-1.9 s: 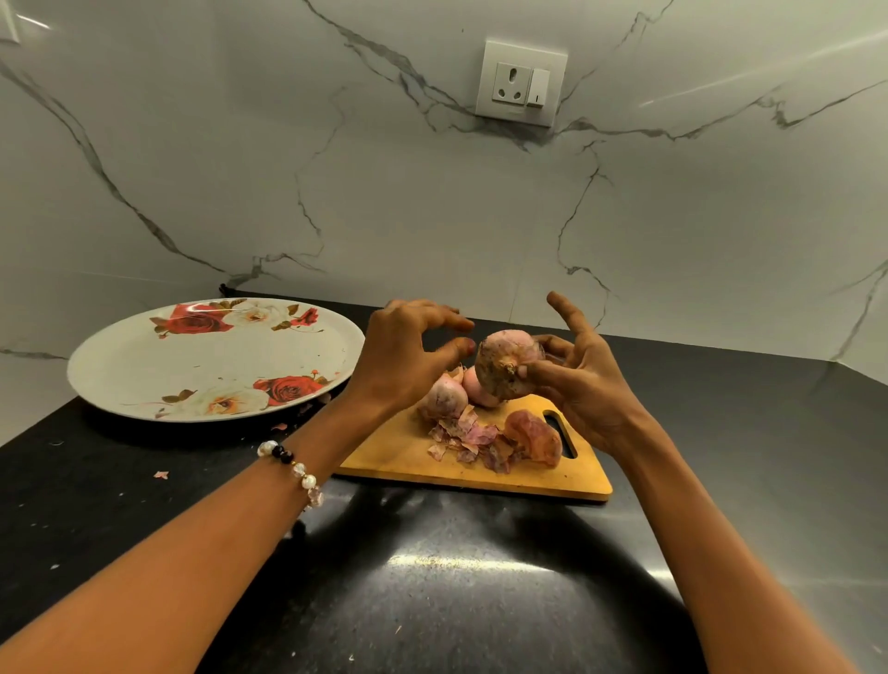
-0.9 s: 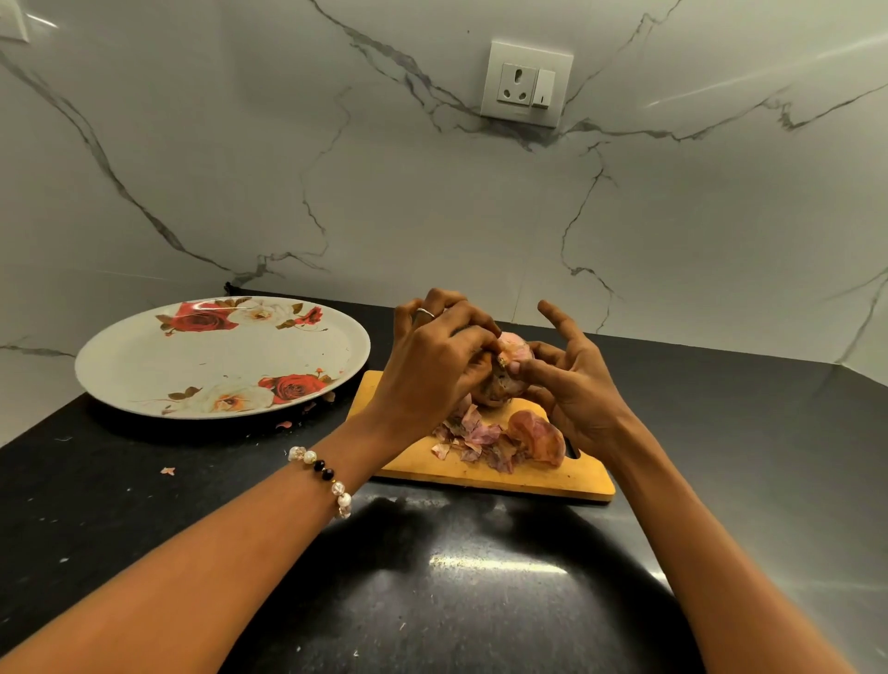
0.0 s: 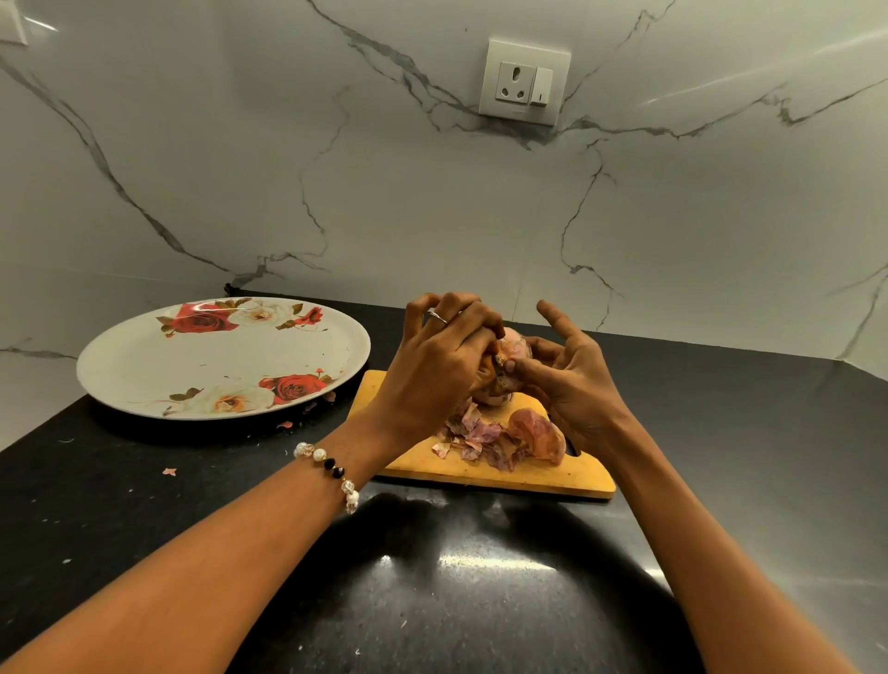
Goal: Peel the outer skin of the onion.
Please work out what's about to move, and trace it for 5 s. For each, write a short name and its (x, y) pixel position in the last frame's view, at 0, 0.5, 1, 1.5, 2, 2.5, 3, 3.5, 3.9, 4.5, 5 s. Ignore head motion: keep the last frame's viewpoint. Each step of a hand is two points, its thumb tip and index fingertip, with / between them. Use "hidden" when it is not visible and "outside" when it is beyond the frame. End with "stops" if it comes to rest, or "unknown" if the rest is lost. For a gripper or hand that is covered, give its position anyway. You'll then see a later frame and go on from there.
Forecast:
red onion: (505, 361) (507, 359) (506, 359) (502, 359) (502, 366) (500, 389) (501, 376) (500, 364) (503, 361) (520, 352) (500, 381)
left hand: (497, 352)/(486, 336) (489, 353)/(488, 332) (491, 347)/(485, 339) (442, 297)/(432, 295) (478, 344)/(485, 323) (500, 376)/(500, 365) (497, 359)/(487, 352) (462, 321)/(450, 315) (425, 302)/(415, 300) (486, 330)/(482, 302) (493, 364)/(492, 328)
right hand: (506, 366)/(536, 303) (514, 367)/(545, 303) (510, 368)/(543, 298) (511, 368)/(544, 297) (513, 365)/(544, 299) (509, 370)/(535, 305) (510, 368)/(540, 301) (519, 359)/(549, 291) (523, 356)/(550, 291) (540, 345)/(553, 305) (505, 375)/(541, 291)

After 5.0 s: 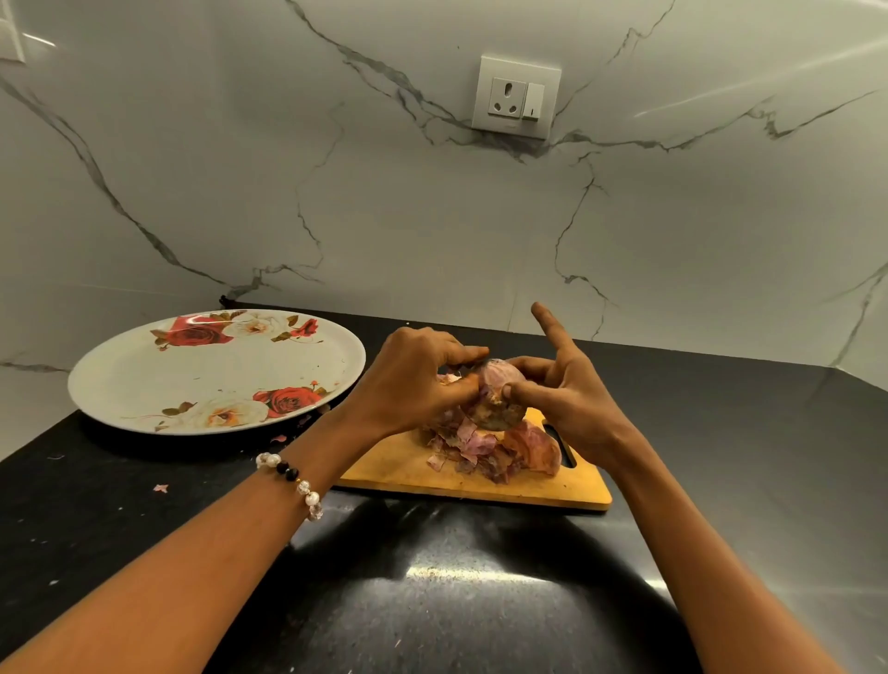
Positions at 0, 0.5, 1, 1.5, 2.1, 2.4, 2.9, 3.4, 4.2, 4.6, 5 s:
red onion: (495, 393) (491, 399) (492, 392) (501, 379) (507, 366) (502, 370) (499, 370) (492, 399) (494, 405) (490, 399) (491, 393)
left hand: (487, 376)/(486, 340) (480, 388)/(481, 343) (453, 348)/(466, 311) (453, 337)/(465, 329) (495, 371)/(490, 343) (492, 368)/(486, 351) (486, 373)/(479, 368) (479, 377)/(485, 355) (482, 390)/(482, 374) (472, 365)/(471, 354) (443, 328)/(448, 331)
right hand: (500, 387)/(535, 303) (492, 395)/(530, 299) (504, 385)/(541, 295) (518, 367)/(550, 299) (518, 356)/(550, 309) (510, 360)/(555, 313) (509, 361)/(558, 311) (494, 388)/(544, 297) (497, 386)/(546, 305) (503, 380)/(548, 305) (506, 381)/(551, 302)

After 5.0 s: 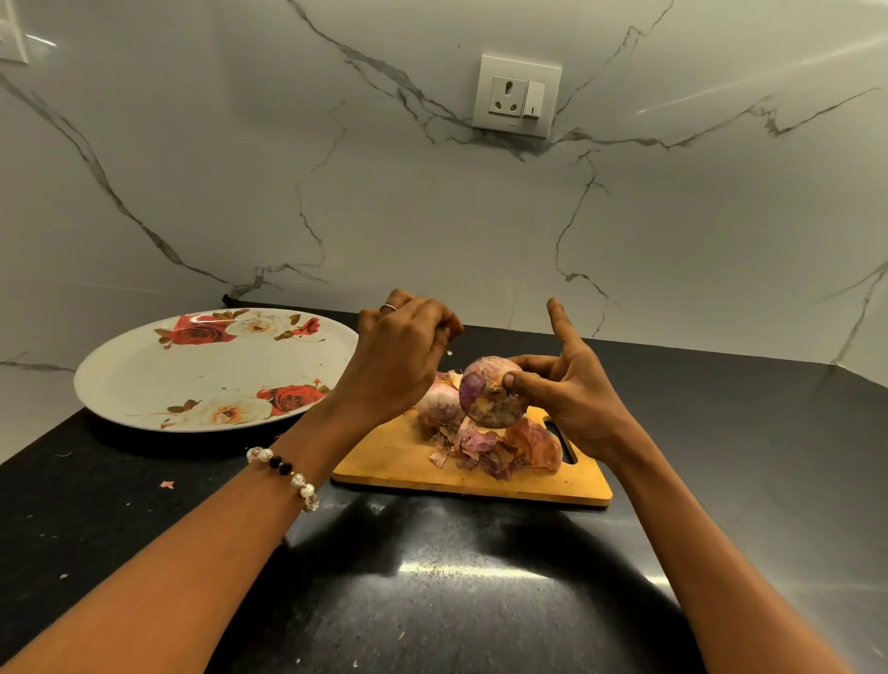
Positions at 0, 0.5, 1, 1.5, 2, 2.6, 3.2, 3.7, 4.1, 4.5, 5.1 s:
red onion: (493, 391) (495, 398) (486, 398) (493, 388) (499, 375) (493, 389) (499, 381) stops
left hand: (444, 326)/(449, 329) (480, 373)/(481, 349) (466, 360)/(473, 345) (480, 359)/(467, 355) (449, 342)/(452, 327) (473, 360)/(471, 349) (447, 338)/(448, 321) (444, 317)/(449, 297) (434, 327)/(455, 305) (419, 343)/(449, 309) (508, 373)/(478, 298)
right hand: (507, 378)/(551, 300) (495, 390)/(547, 294) (494, 391)/(545, 291) (499, 380)/(556, 288) (516, 363)/(561, 285) (504, 384)/(554, 288) (516, 376)/(543, 291) (523, 366)/(560, 293) (517, 363)/(559, 294) (519, 369)/(559, 292) (512, 364)/(559, 286)

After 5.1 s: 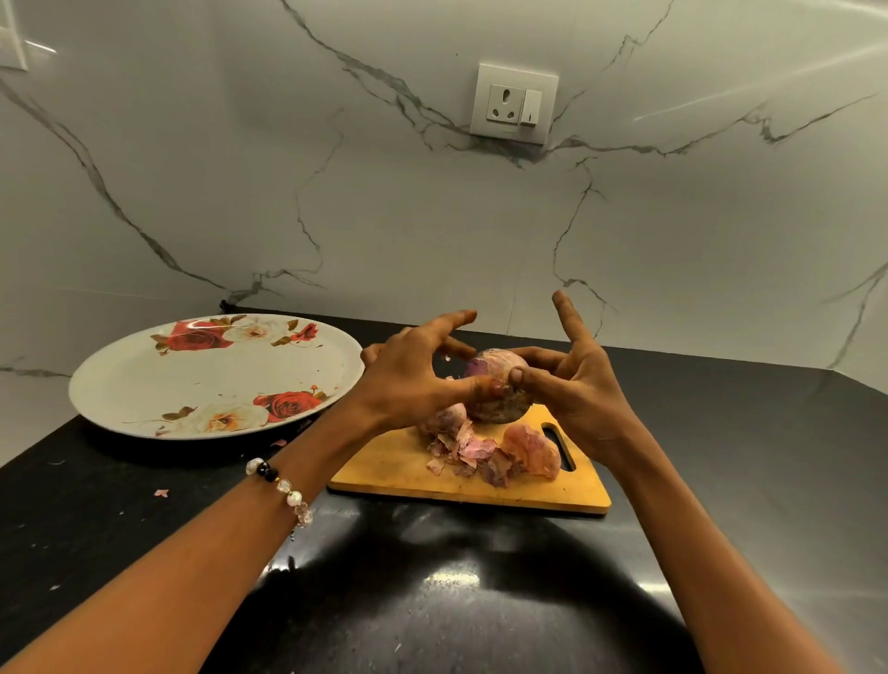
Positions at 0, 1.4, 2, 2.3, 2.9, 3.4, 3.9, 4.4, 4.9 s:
red onion: (498, 385) (508, 361) (495, 384) (494, 386) (493, 386) (495, 384) (498, 377) (505, 370) (498, 375)
left hand: (506, 380)/(476, 304) (501, 348)/(481, 303) (484, 377)/(482, 351) (483, 379)/(481, 351) (471, 352)/(471, 302) (484, 362)/(475, 347) (436, 315)/(423, 305) (488, 351)/(478, 328) (468, 358)/(474, 339)
right hand: (510, 371)/(557, 293) (515, 358)/(546, 309) (494, 381)/(540, 302) (491, 383)/(538, 304) (492, 380)/(538, 309) (493, 386)/(543, 301) (502, 380)/(547, 297) (509, 370)/(552, 300) (499, 378)/(548, 295)

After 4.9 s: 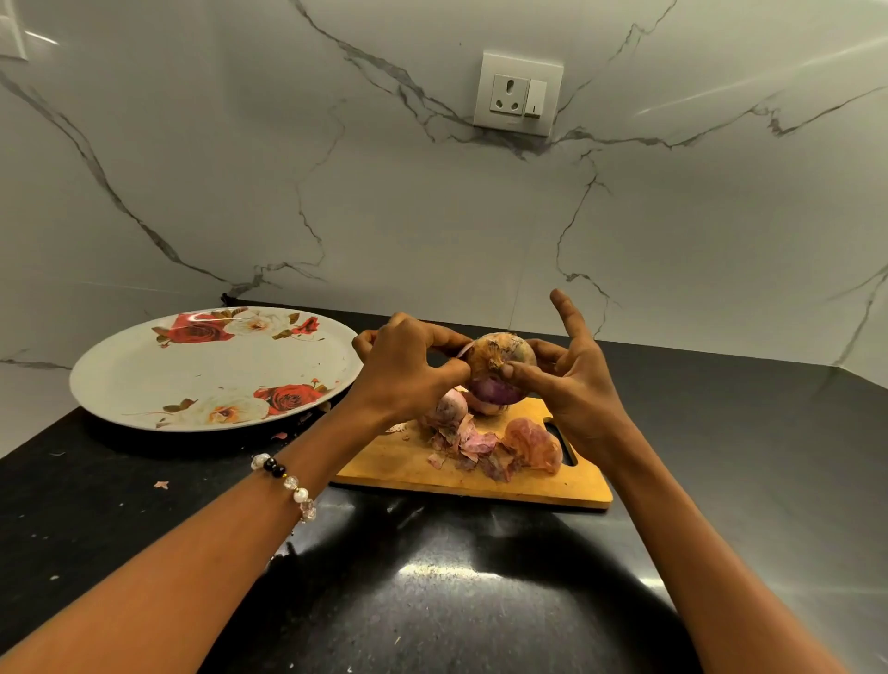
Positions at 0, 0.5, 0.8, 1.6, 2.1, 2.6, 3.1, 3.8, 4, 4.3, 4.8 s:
red onion: (499, 368) (506, 362) (507, 366) (511, 366) (501, 381) (497, 388) (496, 392) (496, 390) (498, 386) (504, 375) (502, 388)
left hand: (470, 351)/(476, 332) (456, 337)/(455, 315) (447, 332)/(440, 309) (476, 343)/(478, 312) (482, 374)/(478, 350) (466, 349)/(474, 312) (458, 347)/(469, 328) (467, 349)/(462, 350) (444, 332)/(440, 335) (452, 337)/(457, 321) (469, 371)/(475, 357)
right hand: (501, 371)/(551, 288) (518, 365)/(547, 291) (521, 375)/(532, 292) (503, 381)/(553, 289) (500, 393)/(540, 290) (498, 405)/(528, 293) (500, 408)/(525, 295) (504, 406)/(527, 296) (503, 399)/(529, 293) (516, 389)/(543, 291) (510, 407)/(533, 289)

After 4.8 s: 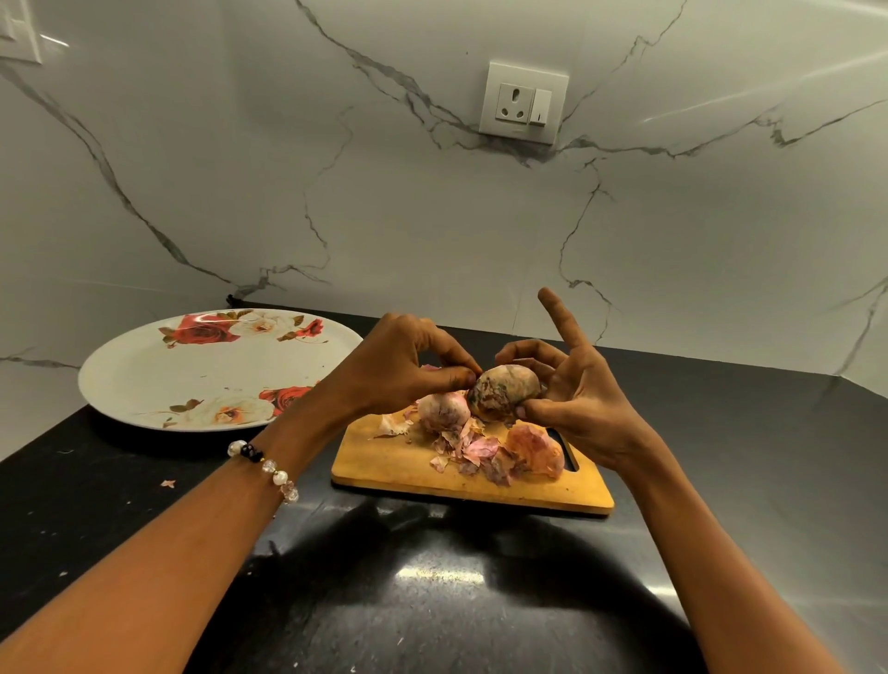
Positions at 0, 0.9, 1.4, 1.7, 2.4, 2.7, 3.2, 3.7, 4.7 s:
red onion: (505, 393) (505, 385) (499, 359) (506, 369) (505, 401) (506, 402) (513, 392) (506, 391) (507, 385)
left hand: (473, 376)/(478, 362) (437, 341)/(454, 325) (499, 367)/(473, 293) (498, 381)/(481, 304) (474, 406)/(473, 374) (473, 395)/(477, 369) (495, 391)/(487, 363) (471, 383)/(460, 376) (449, 357)/(450, 340)
right hand: (513, 412)/(537, 296) (518, 399)/(545, 299) (510, 386)/(537, 302) (502, 389)/(545, 300) (490, 420)/(528, 301) (489, 420)/(531, 297) (493, 413)/(547, 296) (489, 408)/(549, 294) (495, 410)/(554, 291)

